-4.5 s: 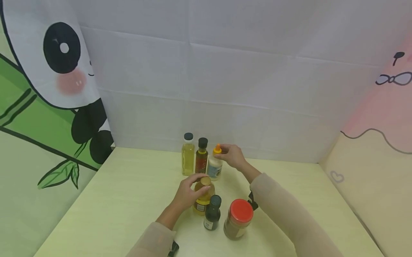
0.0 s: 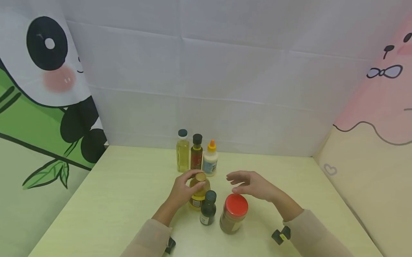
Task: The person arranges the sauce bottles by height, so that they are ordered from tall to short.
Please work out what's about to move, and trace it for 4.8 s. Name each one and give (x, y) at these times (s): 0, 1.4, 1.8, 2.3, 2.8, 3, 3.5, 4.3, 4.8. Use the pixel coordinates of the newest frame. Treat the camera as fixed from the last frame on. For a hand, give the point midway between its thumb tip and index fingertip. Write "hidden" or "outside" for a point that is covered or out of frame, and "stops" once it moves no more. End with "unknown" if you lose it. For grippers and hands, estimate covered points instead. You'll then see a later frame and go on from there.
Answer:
squat yellow bottle with gold cap: (199, 192) (199, 192) (199, 192) (199, 190) (201, 185) (204, 183) (209, 179) (218, 175) (222, 172)
left hand: (199, 177) (198, 176) (198, 176) (198, 173) (200, 168) (203, 167) (209, 163) (219, 159) (223, 156)
right hand: (224, 183) (229, 203) stops

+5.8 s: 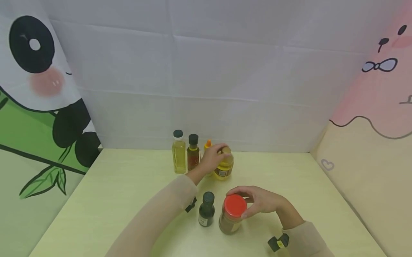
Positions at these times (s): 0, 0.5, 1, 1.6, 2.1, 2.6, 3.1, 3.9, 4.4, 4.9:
left hand: (225, 151) (226, 149) (224, 146) (223, 146) (222, 148) (215, 153) (210, 167) (206, 184) (206, 195) (206, 197)

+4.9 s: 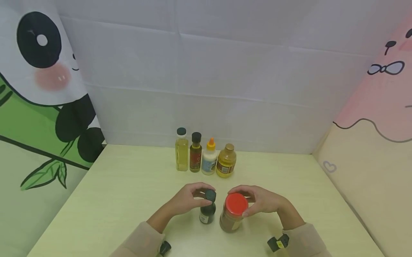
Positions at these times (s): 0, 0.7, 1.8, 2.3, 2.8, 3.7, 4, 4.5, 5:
small dark sauce bottle: (207, 208) (208, 208) (211, 192) (217, 184) (228, 179) (238, 173) (240, 171) (241, 169) (241, 167)
left hand: (207, 195) (207, 193) (210, 176) (217, 168) (229, 164) (239, 158) (242, 157) (243, 155) (243, 153)

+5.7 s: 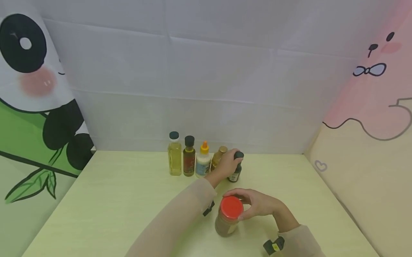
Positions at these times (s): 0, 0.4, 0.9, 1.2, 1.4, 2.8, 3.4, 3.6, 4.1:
jar with red lid: (229, 216) (228, 216) (229, 216) (234, 209) (238, 203) (251, 174) (253, 170) stops
right hand: (224, 205) (225, 207) (225, 208) (230, 201) (233, 194) (248, 164) (250, 160) stops

